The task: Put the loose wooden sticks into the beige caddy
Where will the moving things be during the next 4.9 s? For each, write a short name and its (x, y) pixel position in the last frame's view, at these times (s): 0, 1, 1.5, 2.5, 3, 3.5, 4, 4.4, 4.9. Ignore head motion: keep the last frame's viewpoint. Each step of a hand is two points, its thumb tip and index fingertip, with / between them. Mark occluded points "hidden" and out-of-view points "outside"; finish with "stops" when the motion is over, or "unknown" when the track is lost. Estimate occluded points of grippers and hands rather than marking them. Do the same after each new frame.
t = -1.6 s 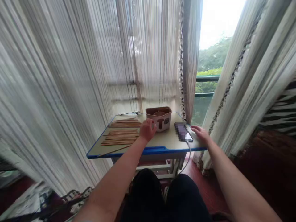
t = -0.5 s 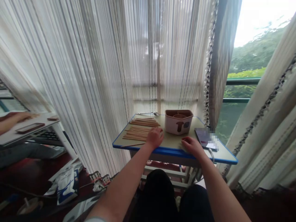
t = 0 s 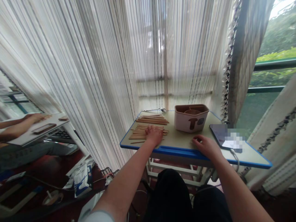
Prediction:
thin wooden stick: hidden hidden hidden hidden hidden hidden (162, 116) (167, 107) (178, 102)
left hand: (162, 131)/(157, 128) (163, 128)/(163, 129) (165, 128)/(166, 128) (161, 126)/(165, 123) (167, 125)/(169, 123) (160, 120)/(161, 120) (160, 120)/(160, 119) (161, 120)/(161, 119) (163, 122)/(162, 123)
right hand: (193, 139)/(193, 141) (194, 139)/(193, 141) (194, 140)/(194, 141) (196, 139)/(195, 142) (192, 134)/(189, 136) (170, 106)/(168, 104) (166, 116)/(163, 117) (172, 95)/(171, 97) (180, 89)/(177, 89)

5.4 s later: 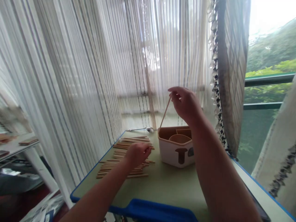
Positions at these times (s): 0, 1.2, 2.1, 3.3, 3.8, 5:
thin wooden stick: (165, 113) (158, 130) stops
thin wooden stick: hidden hidden hidden (141, 137) (144, 129) (169, 117)
left hand: (150, 148)/(147, 153) (138, 153)/(141, 154) (139, 155)/(140, 155) (138, 139)/(140, 139) (141, 141)/(142, 143) (143, 144)/(142, 148)
right hand: (173, 94)/(167, 91) (153, 122)/(154, 119) (151, 116)/(153, 108) (146, 135)/(145, 137) (148, 118)/(149, 118) (176, 98)/(176, 95)

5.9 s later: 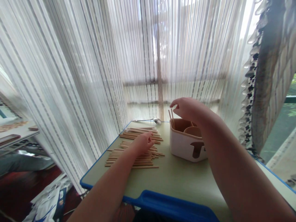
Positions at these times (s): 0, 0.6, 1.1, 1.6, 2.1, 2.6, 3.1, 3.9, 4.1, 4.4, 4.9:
thin wooden stick: hidden hidden hidden hidden (156, 125) (154, 125) (155, 116) (180, 105) (183, 104) (185, 108) (175, 122)
left hand: (154, 141)/(155, 138) (151, 146)/(151, 146) (144, 144)/(145, 144) (149, 142)/(151, 143) (151, 130)/(154, 128) (150, 129)/(153, 127) (150, 131)/(152, 132) (153, 136)/(151, 141) (153, 137)/(151, 141) (154, 138)/(152, 142) (156, 144)/(156, 144)
right hand: (176, 110)/(171, 108) (172, 108)/(173, 108) (170, 108)/(173, 108) (170, 109)/(173, 109) (164, 118)/(160, 114) (161, 122)/(159, 123) (162, 104)/(161, 105) (199, 75)/(195, 77) (202, 76)/(198, 77) (197, 79)/(195, 79) (175, 117)/(173, 119)

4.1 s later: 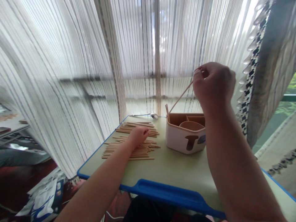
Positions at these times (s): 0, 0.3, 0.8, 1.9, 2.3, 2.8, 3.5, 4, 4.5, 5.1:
thin wooden stick: (180, 97) (183, 102) (172, 116) hidden hidden hidden hidden hidden hidden hidden
thin wooden stick: hidden hidden hidden hidden (152, 130) (155, 133) (161, 129) (169, 122) (172, 122) (231, 122)
left hand: (150, 131)/(148, 135) (150, 132)/(149, 136) (153, 138)/(153, 137) unknown
right hand: (201, 69)/(197, 71) (195, 72)/(194, 73) (172, 111)/(170, 113) (150, 136)/(146, 129) (157, 134)/(154, 134) (160, 133)/(159, 138) (169, 127)/(166, 128) (167, 127)/(165, 128) (162, 128)/(161, 130) (202, 120)/(197, 120)

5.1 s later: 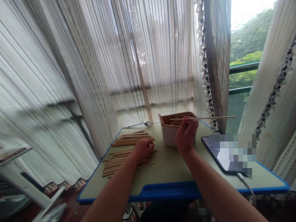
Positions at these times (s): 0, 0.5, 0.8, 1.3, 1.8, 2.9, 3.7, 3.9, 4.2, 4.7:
thin wooden stick: (203, 118) (166, 112) hidden hidden hidden hidden hidden hidden hidden hidden
thin wooden stick: hidden hidden hidden hidden hidden (154, 139) (155, 135) (155, 136) (153, 131) (157, 132)
left hand: (154, 145)/(153, 146) (153, 145)/(153, 144) (152, 146)/(152, 145) (150, 146)/(150, 146) (149, 147)/(149, 147) (151, 142)/(153, 138) (151, 140)/(152, 144) (151, 139)/(152, 144) (152, 138)/(152, 144) (154, 140)/(153, 145)
right hand: (183, 121)/(181, 121) (167, 122)/(168, 122) (168, 123)/(168, 123) (165, 128)/(165, 119) (164, 132)/(161, 125) (158, 139)/(158, 141) (160, 131)/(161, 124) (159, 132)/(159, 126) (156, 133)/(156, 131) (155, 136)/(154, 137)

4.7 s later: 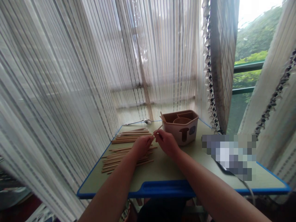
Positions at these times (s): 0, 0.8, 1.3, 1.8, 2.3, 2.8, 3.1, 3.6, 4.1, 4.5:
thin wooden stick: (157, 130) (186, 115) (170, 118) stops
thin wooden stick: hidden hidden hidden hidden (150, 136) (150, 136) (152, 134) (153, 137) (154, 137) (156, 132)
left hand: (154, 138)/(154, 143) (153, 141)/(152, 144) (153, 142)/(152, 143) (148, 143)/(151, 142) (149, 138)/(151, 137) (149, 136)/(151, 135) (149, 135)/(151, 131) (149, 139)/(152, 134) (150, 140)/(153, 138) (151, 138)/(151, 140)
right hand: (156, 133)/(154, 135) (187, 117)/(185, 116) (173, 121)/(173, 120) (167, 127)/(165, 126) (157, 135)/(154, 132) (154, 137)/(152, 138) (156, 136)/(154, 136) (157, 138)/(154, 136) (158, 135)/(156, 137) (161, 129)/(160, 130)

